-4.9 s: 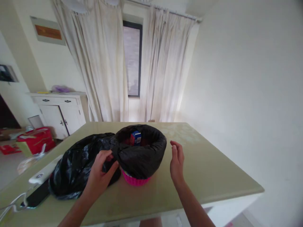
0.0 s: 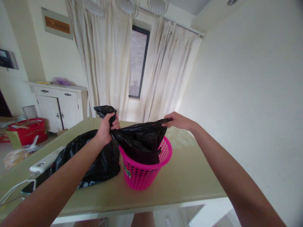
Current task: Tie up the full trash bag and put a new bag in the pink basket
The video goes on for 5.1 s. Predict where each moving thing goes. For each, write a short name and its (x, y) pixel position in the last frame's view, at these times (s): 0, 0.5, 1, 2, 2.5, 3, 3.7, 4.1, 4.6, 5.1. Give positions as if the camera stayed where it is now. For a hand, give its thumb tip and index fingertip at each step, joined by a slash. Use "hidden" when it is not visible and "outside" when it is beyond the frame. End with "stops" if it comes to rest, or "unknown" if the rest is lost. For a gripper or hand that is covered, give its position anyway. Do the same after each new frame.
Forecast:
full black trash bag: (141, 142) (141, 142) (142, 142) (143, 144) (144, 147) (144, 147) (145, 149) (144, 148) stops
left hand: (117, 113)/(117, 116) (134, 115)/(132, 118) (144, 125)/(140, 123) (145, 122)/(140, 119) unknown
right hand: (162, 125)/(164, 125) (146, 117)/(140, 126) (148, 124)/(144, 117) (147, 114)/(144, 123) (134, 126)/(136, 124) (139, 127)/(138, 114) (137, 118)/(140, 120) (136, 134)/(136, 132) (137, 137)/(136, 137) (142, 136)/(139, 134)

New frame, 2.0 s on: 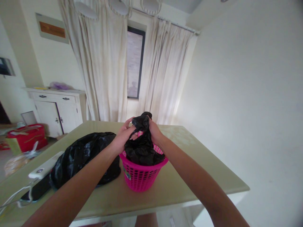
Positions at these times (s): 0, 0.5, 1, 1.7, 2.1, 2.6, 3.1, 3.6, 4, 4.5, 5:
right hand: (144, 115)/(142, 124) (131, 127)/(133, 126) (137, 128)/(136, 116) (135, 119)/(138, 122) (134, 136)/(134, 133) (136, 139)/(135, 138) (141, 138)/(137, 135) (142, 141)/(139, 138) (142, 137)/(139, 134) (137, 137)/(138, 128) (148, 145)/(146, 145)

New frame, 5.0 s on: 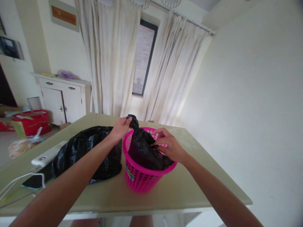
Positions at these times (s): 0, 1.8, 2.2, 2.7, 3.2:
full black trash bag: (144, 148) (190, 161) (187, 170) (196, 182) (196, 182)
empty black trash bag: (88, 151) (89, 151) (93, 127) (103, 116) (148, 120)
left hand: (135, 118)/(132, 127) (98, 167)/(99, 168) (72, 106)/(67, 108) (145, 87)/(155, 65) (126, 78)/(124, 61)
right hand: (154, 147)/(152, 147) (195, 151)/(193, 144) (184, 156)/(189, 145) unknown

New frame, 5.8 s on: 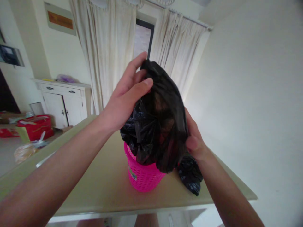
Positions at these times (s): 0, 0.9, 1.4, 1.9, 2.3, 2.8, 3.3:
empty black trash bag: (155, 120) (175, 130) (163, 126) (158, 131) (161, 138) (162, 135) (172, 137)
left hand: (155, 80)/(154, 56) (148, 108)/(158, 114) unknown
right hand: (168, 134)/(169, 103) (203, 92)/(191, 93) (202, 94)/(189, 95) (195, 101)/(193, 99) (178, 117)/(184, 105) (184, 127)/(189, 115) (197, 135)/(203, 118)

